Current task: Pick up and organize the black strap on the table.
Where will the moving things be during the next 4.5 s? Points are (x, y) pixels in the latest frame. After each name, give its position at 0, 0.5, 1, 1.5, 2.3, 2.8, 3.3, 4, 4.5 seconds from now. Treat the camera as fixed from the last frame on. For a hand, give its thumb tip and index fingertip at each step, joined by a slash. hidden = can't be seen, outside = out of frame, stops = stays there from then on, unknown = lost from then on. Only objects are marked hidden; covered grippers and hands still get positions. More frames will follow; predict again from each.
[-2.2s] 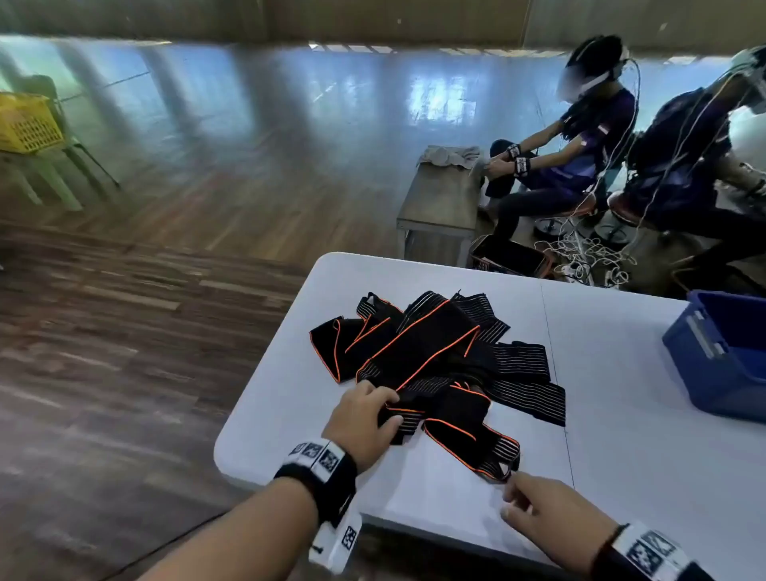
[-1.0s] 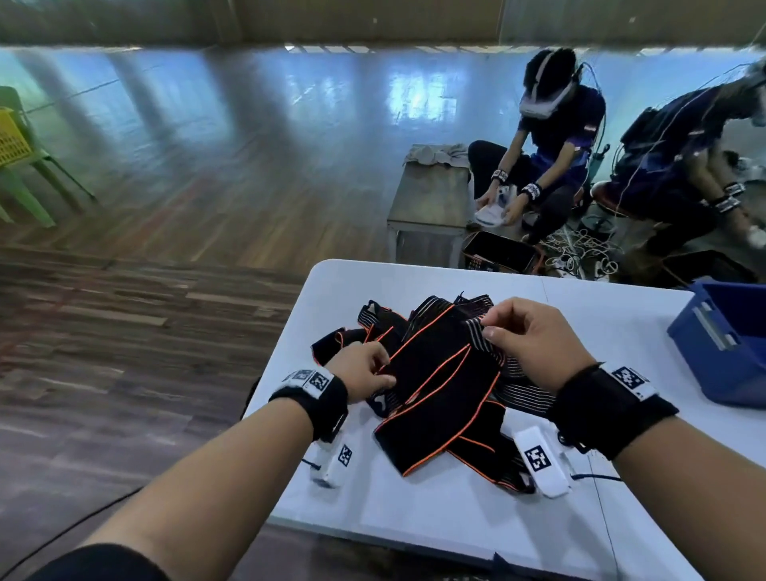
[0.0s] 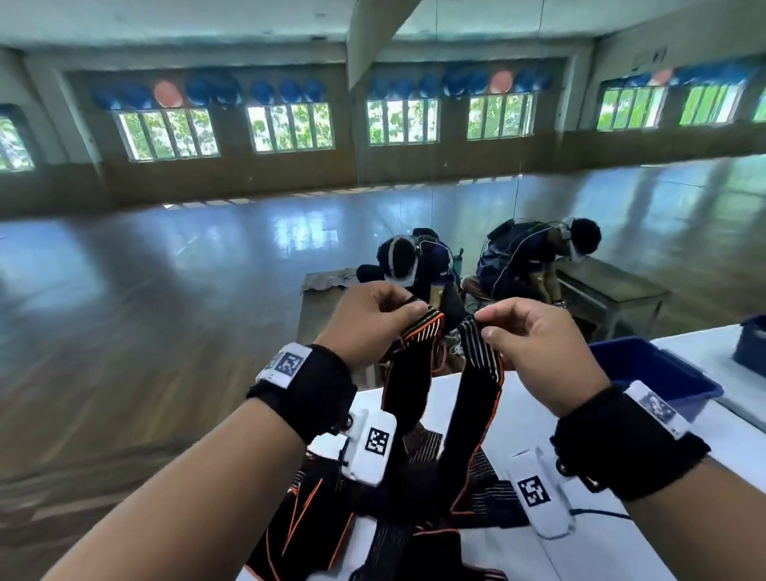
black strap with orange edges: (467, 419) (576, 383) (644, 380) (638, 363) (626, 369) (620, 390) (581, 479) (569, 494) (570, 491)
left hand: (421, 306)/(414, 316) (525, 285)/(530, 289) (611, 294)/(613, 294) (603, 314)/(598, 274) (594, 322)/(592, 309) (597, 363)/(587, 326) (531, 416)/(522, 392) (522, 440)/(509, 424) outside/(574, 544)
right hand: (486, 333)/(477, 322) (562, 313)/(566, 285) (623, 319)/(617, 293) (624, 289)/(624, 264) (612, 322)/(623, 304) (614, 365)/(621, 349) (645, 559)/(606, 515) (623, 547)/(626, 550) (643, 540)/(633, 544)

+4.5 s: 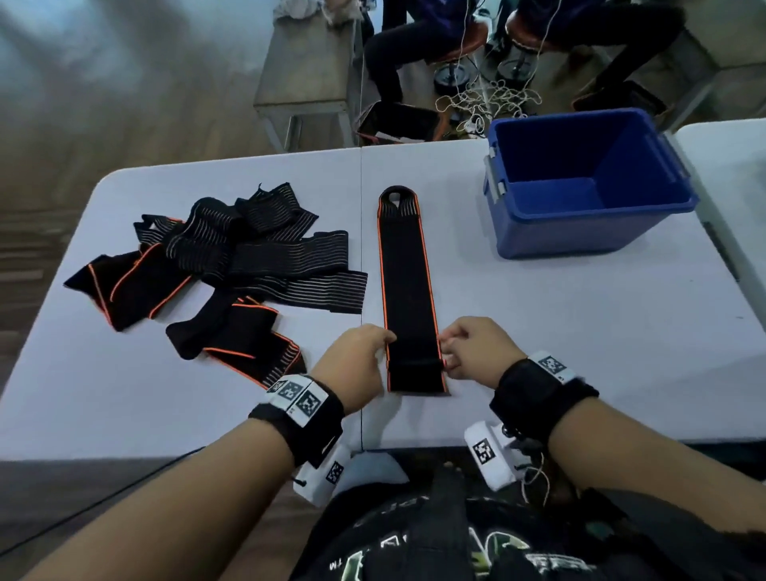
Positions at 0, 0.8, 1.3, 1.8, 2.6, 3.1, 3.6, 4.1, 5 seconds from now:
left hand: (370, 369)/(392, 338) (395, 400)/(396, 367) (394, 371)/(392, 359) (391, 344)/(381, 336) (379, 357)/(394, 330) (392, 341)/(391, 358) (398, 340)/(391, 366) (402, 343)/(393, 339) (402, 346)/(392, 322)
right hand: (459, 348)/(445, 349) (443, 404)/(427, 361) (427, 389)/(422, 364) (427, 344)/(436, 325) (417, 366)/(424, 342) (426, 343)/(439, 355) (432, 343)/(448, 361) (430, 344)/(437, 329) (430, 343)/(436, 348)

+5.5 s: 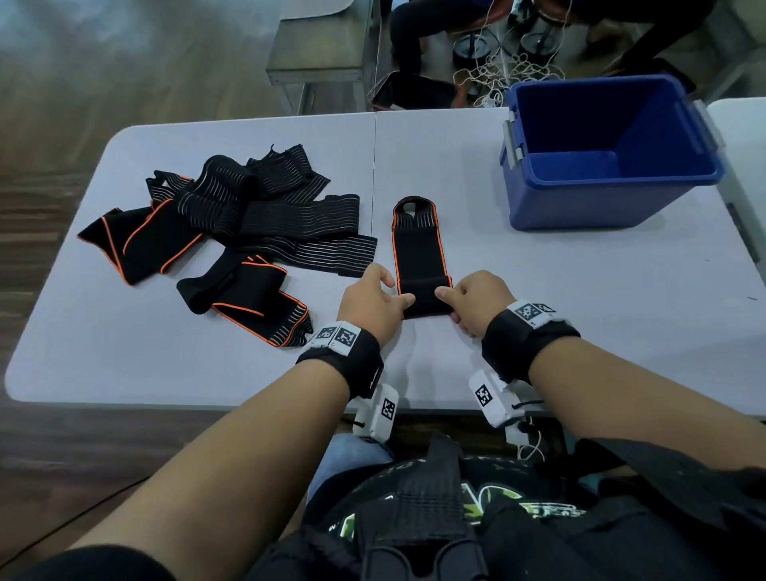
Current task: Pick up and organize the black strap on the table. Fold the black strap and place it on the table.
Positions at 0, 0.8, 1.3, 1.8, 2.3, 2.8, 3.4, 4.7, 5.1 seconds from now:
black strap with orange edges: (420, 261) (424, 263) (426, 265) (427, 261) (426, 264) (425, 262) (567, 276) (615, 275) (615, 275)
left hand: (411, 293)/(391, 288) (418, 301)/(407, 279) (408, 311)/(410, 284) (411, 281)/(405, 300) (406, 263)/(394, 296) (406, 258)/(395, 257) (545, 276)/(552, 271) (275, 297)/(266, 296) (296, 309)/(287, 319)
right hand: (435, 288)/(457, 314) (447, 293)/(447, 280) (440, 316)/(441, 292) (450, 286)/(454, 303) (450, 273)/(458, 302) (442, 269)/(455, 290) (603, 287)/(611, 283) (387, 289)/(391, 292) (342, 298)/(331, 283)

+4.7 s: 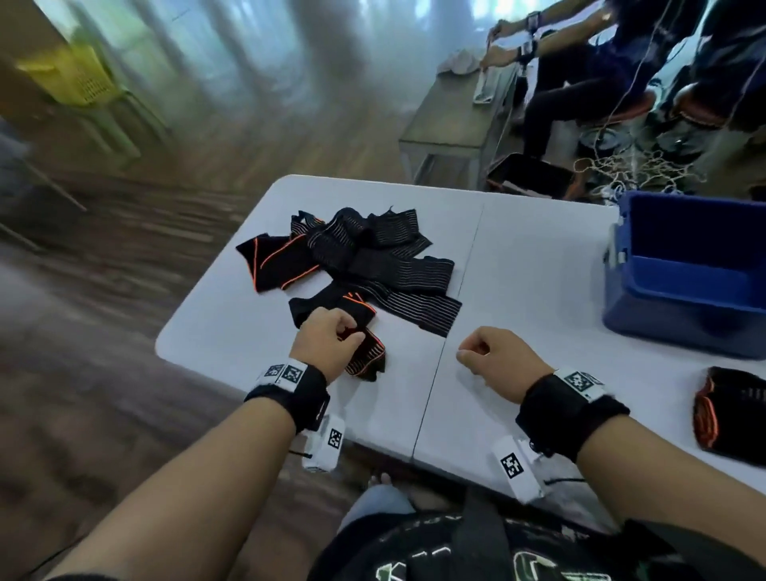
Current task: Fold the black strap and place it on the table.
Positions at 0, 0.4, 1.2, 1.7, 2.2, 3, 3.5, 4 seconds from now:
black strap with orange edges: (352, 321) (345, 319) (348, 324) (364, 334) (345, 318) (340, 202) (350, 214) (303, 135)
left hand: (362, 332)/(355, 330) (376, 348)/(366, 354) (286, 219)/(286, 225) (296, 215)/(292, 215) (289, 202)/(285, 204) (283, 55)/(290, 29) outside outside
right hand: (460, 352)/(463, 357) (418, 349)/(412, 333) (353, 299)/(351, 295) (375, 298)/(374, 300) (363, 259)/(360, 270) (333, 29)/(327, 21) (372, 5)/(372, 3) (349, 101)/(341, 95)

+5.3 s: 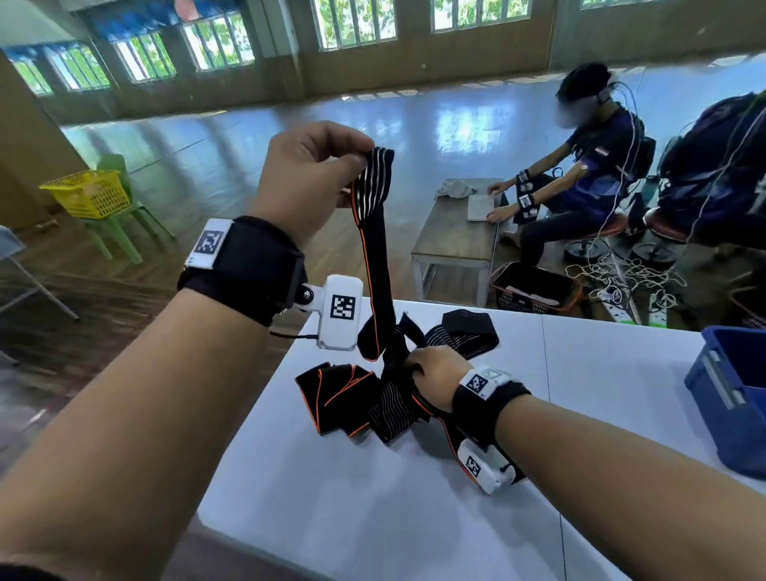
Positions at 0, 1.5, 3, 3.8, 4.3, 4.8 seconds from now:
black strap with orange edges: (381, 317) (375, 313) (645, 314) (667, 368) (635, 341) (597, 401)
black straps with grey stripes: (413, 377) (422, 402) (426, 360) stops
left hand: (356, 165)/(369, 154) (334, 132)/(345, 121) (688, 158)/(705, 147) (666, 310)/(672, 257) (633, 313)/(666, 241) (589, 344)/(586, 299)
right hand: (419, 371)/(405, 373) (417, 370)/(422, 376) (682, 245)/(725, 202) (726, 258)/(737, 250) (698, 286)/(706, 277) (615, 513)/(600, 456)

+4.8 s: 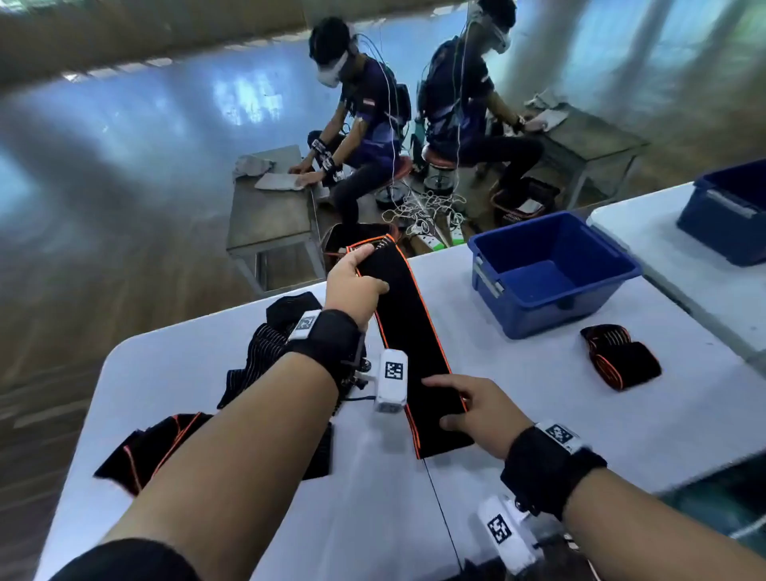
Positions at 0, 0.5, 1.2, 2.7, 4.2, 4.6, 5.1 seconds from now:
black strap with orange edges: (409, 341) (410, 398) (398, 386) (394, 392) (390, 396) (400, 396) (399, 396)
left hand: (388, 293)/(374, 252) (389, 354)/(381, 325) (373, 328)/(370, 320) (408, 486)/(403, 477) (400, 459)/(396, 465) (403, 459)/(395, 450) (398, 463)/(402, 467)
right hand: (448, 428)/(424, 388) (440, 458)/(436, 426) (425, 426)/(416, 432) (431, 473)/(427, 467) (421, 454)/(414, 430) (426, 460)/(424, 438) (432, 457)/(431, 460)

